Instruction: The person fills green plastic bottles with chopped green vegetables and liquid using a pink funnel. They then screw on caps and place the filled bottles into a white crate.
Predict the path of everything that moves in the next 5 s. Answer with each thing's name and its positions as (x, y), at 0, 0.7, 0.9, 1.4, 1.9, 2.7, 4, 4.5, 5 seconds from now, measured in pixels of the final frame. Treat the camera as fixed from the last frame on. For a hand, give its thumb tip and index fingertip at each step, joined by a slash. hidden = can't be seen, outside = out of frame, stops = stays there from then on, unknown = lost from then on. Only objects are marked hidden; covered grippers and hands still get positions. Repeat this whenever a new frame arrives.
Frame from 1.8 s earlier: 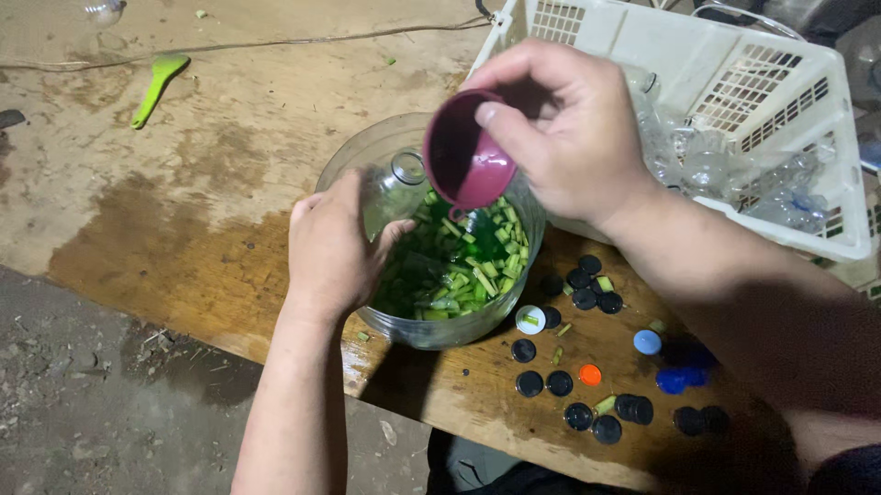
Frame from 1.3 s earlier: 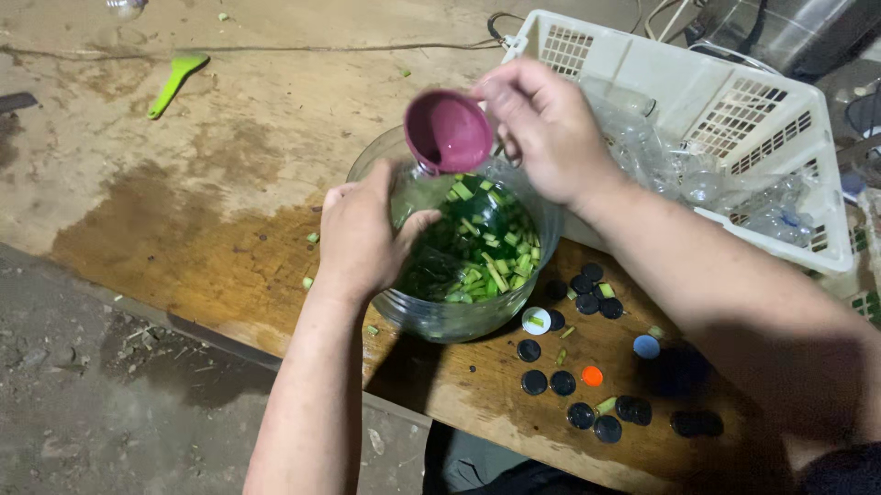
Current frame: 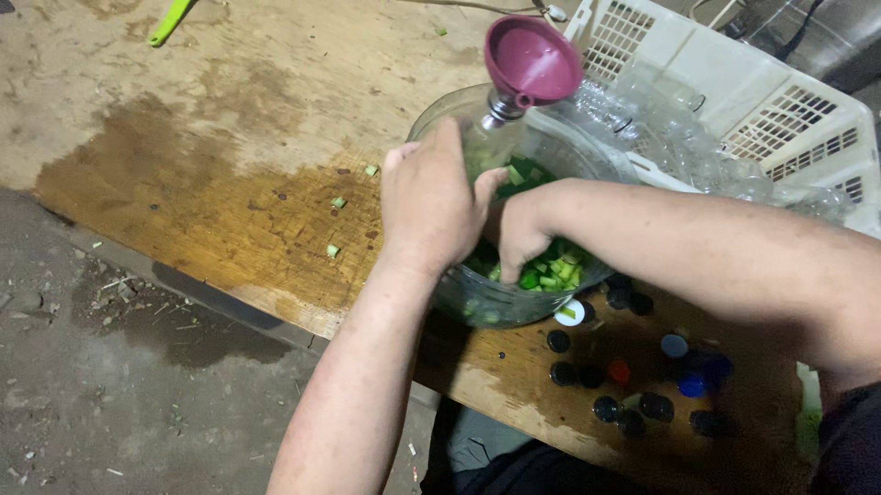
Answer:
clear plastic scoop cup: hidden (547, 204) (580, 173) (642, 30) (640, 15) outside hidden (609, 111) (541, 211)
right hand: (513, 289)/(496, 257) (579, 262)/(540, 177) (597, 228)/(579, 123) (638, 111)/outside (639, 100)/outside (636, 96)/outside unknown

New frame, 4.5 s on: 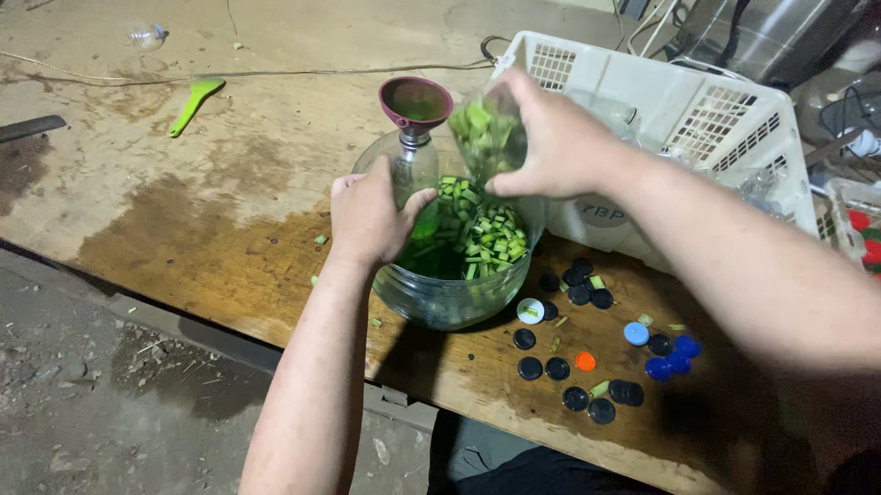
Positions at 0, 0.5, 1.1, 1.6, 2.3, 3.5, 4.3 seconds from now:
clear plastic scoop cup: (489, 135) (466, 222) (463, 232) (462, 231) (459, 229) (467, 43) (466, 35)
right hand: (494, 187)/(495, 93) (488, 265)/(473, 196) (486, 261)/(450, 202) (485, 256)/(480, 242) (487, 270)/(441, 210) (481, 96)/outside (483, 91)/(503, 11)

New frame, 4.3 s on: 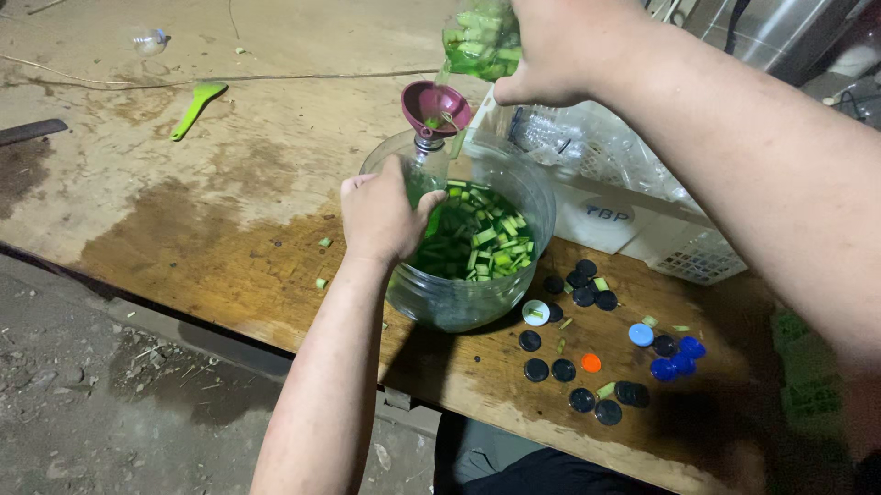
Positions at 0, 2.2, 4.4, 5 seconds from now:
clear plastic scoop cup: (485, 40) (504, 72) hidden (473, 258)
right hand: (500, 96)/(522, 17) (502, 115)/(521, 19) unknown

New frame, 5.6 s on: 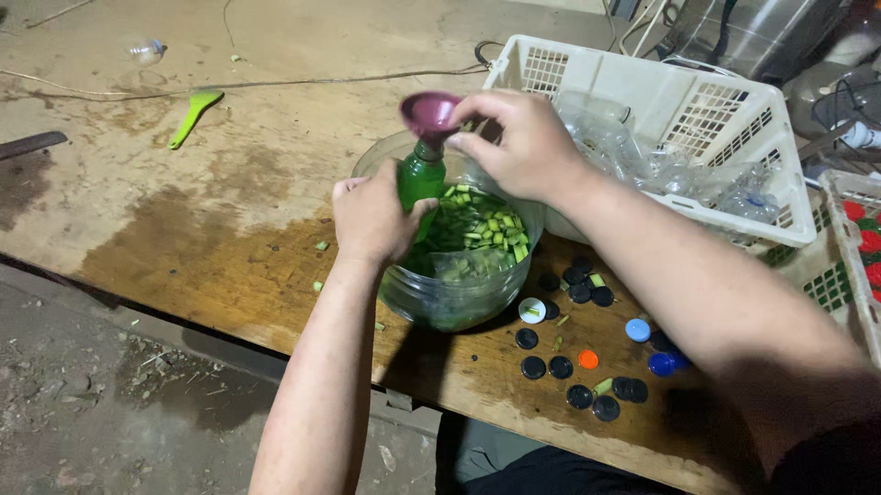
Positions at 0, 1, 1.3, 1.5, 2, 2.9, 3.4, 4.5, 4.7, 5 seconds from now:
clear plastic bottle: (421, 188) (429, 205) (422, 195) (422, 192) (420, 192) (466, 138) (668, 218) (615, 363) (621, 373) (664, 398)
pink funnel: (432, 115) (458, 140) (458, 157) (477, 245) stops
black bottle cap: hidden hidden hidden hidden hidden hidden hidden hidden (684, 387) (725, 398)
left hand: (435, 205)/(400, 179) (425, 220)/(416, 191) (433, 216)/(403, 180) (434, 212)/(403, 179) (434, 212)/(400, 181) (484, 153)/(462, 118) (684, 246)/(672, 178) (624, 380)/(624, 332) (643, 396)/(632, 348) (697, 432)/(681, 381)
right hand: (455, 141)/(454, 119) (470, 165)/(480, 147) (472, 174)/(480, 158) (473, 180)/(476, 162) (468, 183)/(473, 174) (578, 148)/(592, 122) (632, 281)/(636, 263) (647, 418)/(649, 386) (680, 405)/(681, 373) (736, 423)/(727, 379)

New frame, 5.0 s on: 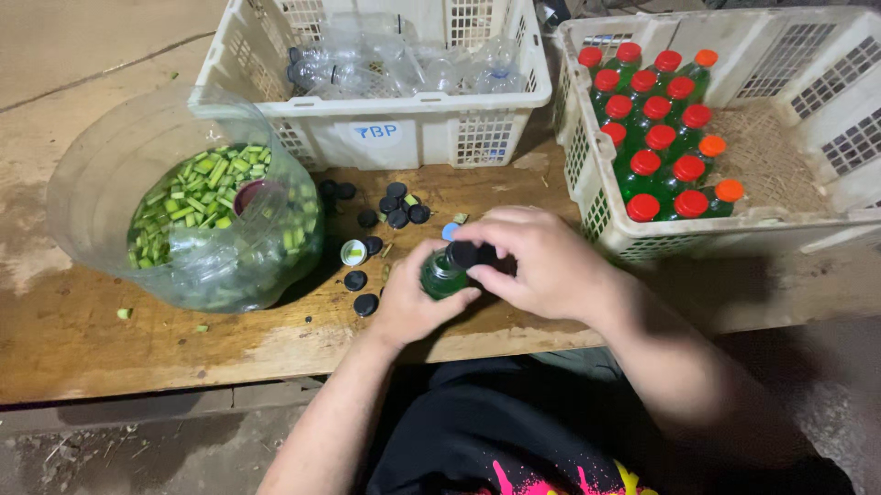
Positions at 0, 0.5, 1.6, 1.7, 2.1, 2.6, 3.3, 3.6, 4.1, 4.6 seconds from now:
clear plastic bottle: (443, 275) (462, 278) (468, 315) (480, 319) (480, 291) (512, 270) (563, 236) (635, 164) outside (706, 101)
black bottle cap: (463, 254) (473, 265) (479, 304) (482, 299) (495, 281) (528, 257) (574, 222) (648, 139) outside (725, 71)
left hand: (475, 293)/(456, 254) (491, 303)/(485, 256) (487, 349)/(508, 321) (491, 349)/(512, 318) (497, 330)/(511, 297) (521, 310)/(530, 277) (597, 256)/(592, 214) (647, 206)/(660, 135) (780, 28)/outside (697, 76)/(728, 50)
right hand: (478, 273)/(458, 238) (485, 286)/(457, 252) (511, 321)/(468, 333) (511, 318)/(465, 316) (489, 313)/(492, 273) (489, 277)/(509, 257) (545, 242)/(581, 210) (621, 178)/(645, 120) outside (712, 85)/(729, 61)

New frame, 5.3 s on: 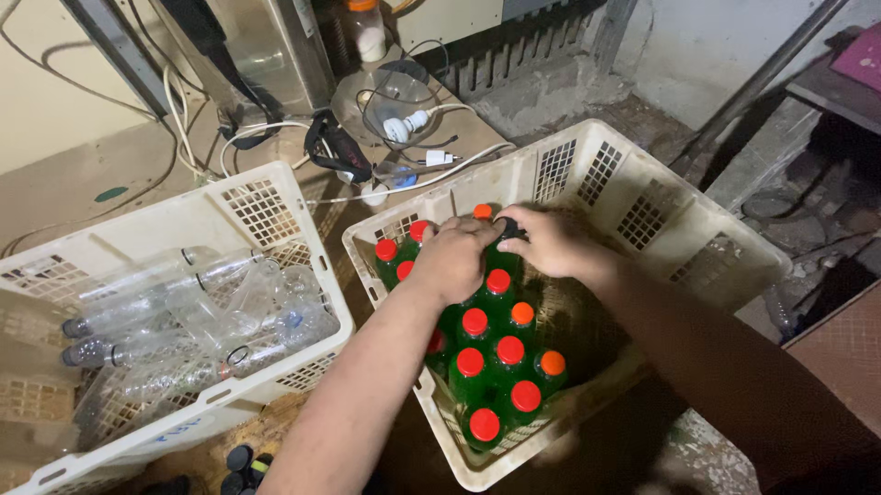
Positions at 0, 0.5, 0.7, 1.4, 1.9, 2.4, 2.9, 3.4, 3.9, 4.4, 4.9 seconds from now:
clear plastic bottle: (505, 256) (513, 254) (508, 248) (515, 245) (519, 221) (518, 212) (515, 203) (486, 232) (487, 225) (480, 223) (481, 221)
black bottle cap: (508, 228) (518, 227) (514, 223) (523, 220) (531, 193) (532, 185) (530, 182) (483, 198) (492, 195) (485, 193) hidden
green bottle with orange cap: (482, 220) (482, 220) (482, 220) (482, 220) (483, 224) (483, 228) (513, 261) (523, 281) (523, 281) (523, 281) (519, 262)
left hand: (473, 262)/(501, 225) (460, 241)/(487, 202) (435, 221)/(451, 190) (438, 224)/(450, 200) (466, 222)/(462, 192) (463, 213)/(462, 210) (506, 256)/(503, 232) (484, 226)/(480, 218) (461, 204)/(462, 179) (463, 230)/(489, 192) (461, 211)/(476, 182)
right hand: (502, 247)/(500, 220) (509, 255)/(514, 224) (506, 250)/(509, 221) (517, 259)/(517, 220) (524, 211)/(529, 190) (522, 204)/(532, 180) (523, 199)/(525, 177) (495, 222)/(481, 193) (495, 221)/(492, 192) (509, 229)/(501, 198) (519, 263)/(505, 246)

